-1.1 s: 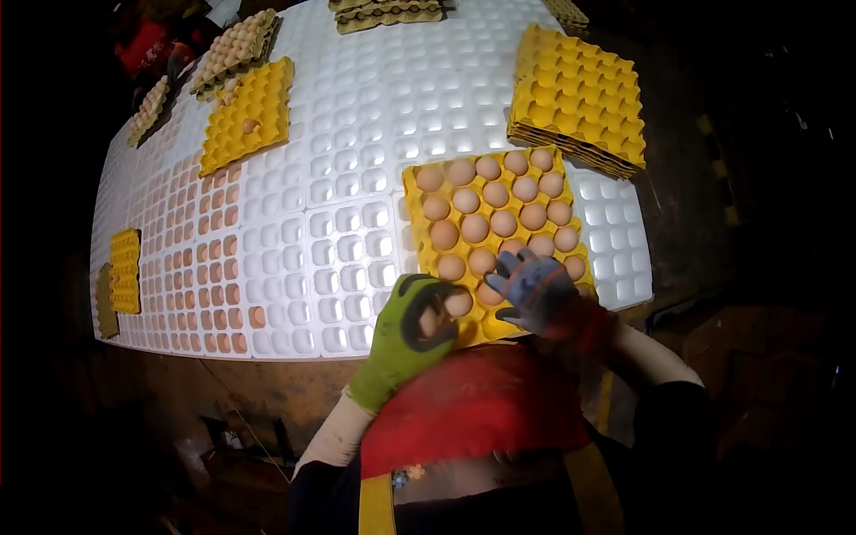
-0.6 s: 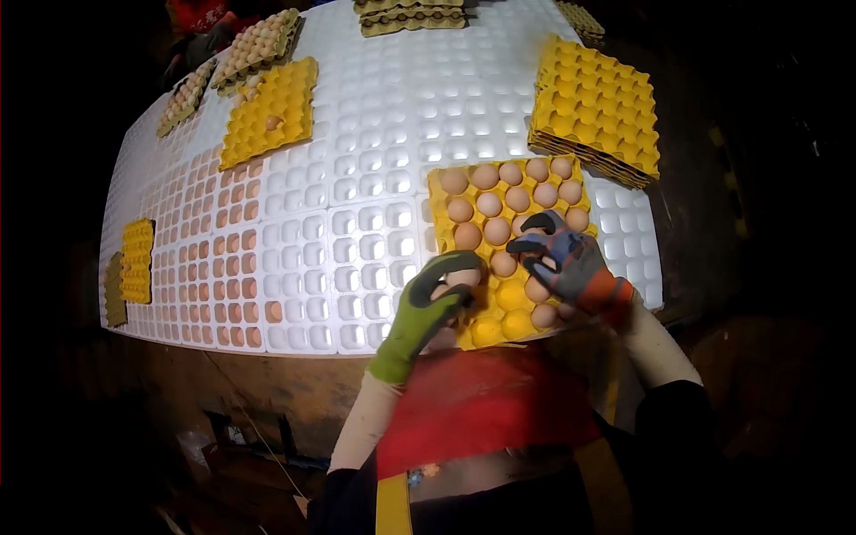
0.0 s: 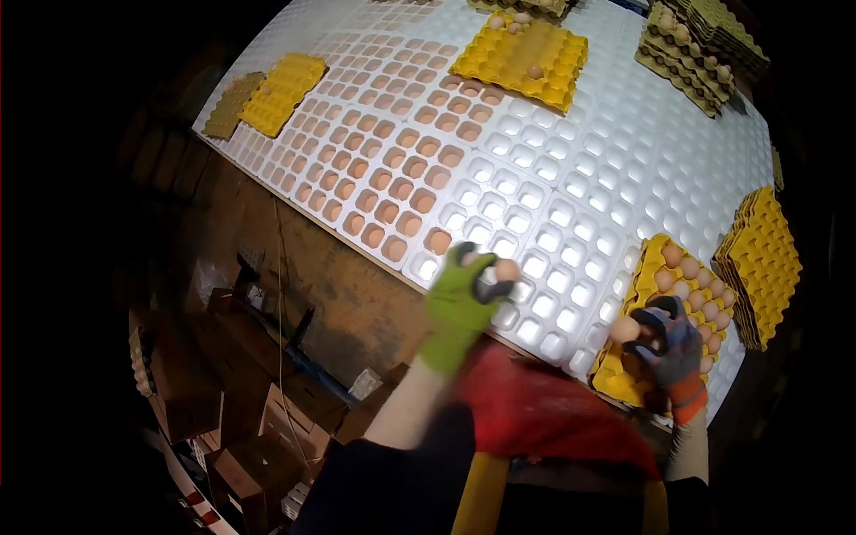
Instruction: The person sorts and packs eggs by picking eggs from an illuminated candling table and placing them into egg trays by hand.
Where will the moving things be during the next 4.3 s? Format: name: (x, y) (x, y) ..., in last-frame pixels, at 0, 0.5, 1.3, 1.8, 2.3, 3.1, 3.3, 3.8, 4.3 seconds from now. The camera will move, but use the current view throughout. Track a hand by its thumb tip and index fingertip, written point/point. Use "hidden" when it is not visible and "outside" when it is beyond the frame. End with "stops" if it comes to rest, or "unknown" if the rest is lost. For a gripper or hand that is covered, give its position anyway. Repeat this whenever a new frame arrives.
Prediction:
handful of brown eggs: (495, 269) (438, 248) (433, 277) stops
handful of brown eggs: (631, 330) (472, 235) stops
large brown egg: hidden hidden hidden (679, 400) (670, 399) (679, 352) (661, 341) (430, 231) (253, 139)
small brown egg: hidden hidden hidden hidden hidden (656, 363) (636, 353) (437, 270) (266, 161)
handful of brown eggs: hidden hidden hidden (687, 386) (688, 380) (700, 357) (702, 359) (673, 337) (480, 239)
left hand: (511, 286)/(492, 258) (429, 249)/(424, 229) (483, 308)/(502, 297) (663, 395)/(675, 390) (659, 412)/(672, 386) (674, 364)/(675, 326) (654, 352)/(656, 318) (426, 240)/(437, 220) (261, 147)/(255, 139)
right hand: (630, 349)/(642, 314) (455, 256)/(451, 236) (660, 345)/(671, 331) (669, 406)/(676, 398) (681, 393)/(690, 373) (688, 373)/(699, 353) (692, 375)/(704, 355) (691, 312)/(673, 305) (482, 221)/(462, 235)

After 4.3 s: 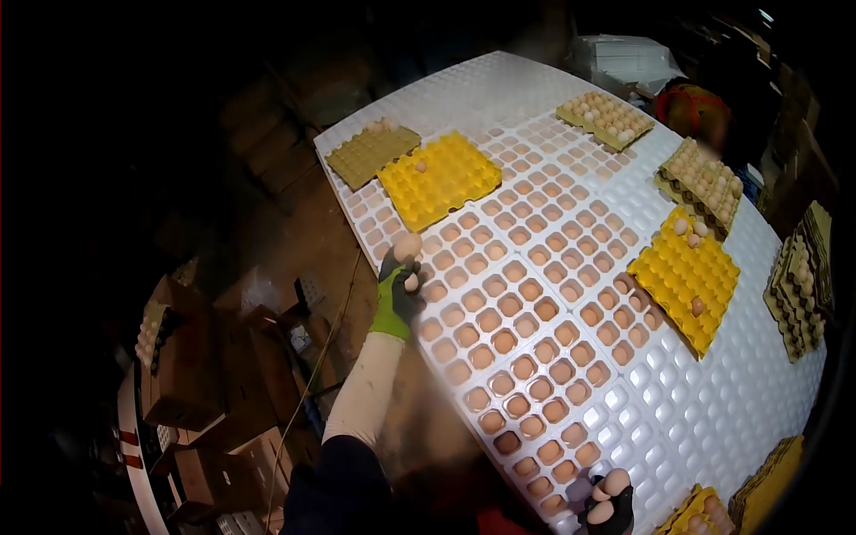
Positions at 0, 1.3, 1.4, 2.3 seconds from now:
large brown egg: (407, 247) (387, 141) stops
small brown egg: (411, 282) (387, 203) (386, 199) hidden
handful of brown eggs: (607, 495) (497, 369) (499, 366) (655, 433)
left hand: (412, 264)/(406, 245) (385, 164)/(391, 160) (390, 183)/(401, 181) (610, 419)/(628, 396)
right hand: (617, 483)/(591, 481) (515, 361)/(504, 355) (505, 366)/(503, 359) (645, 431)/(658, 414)

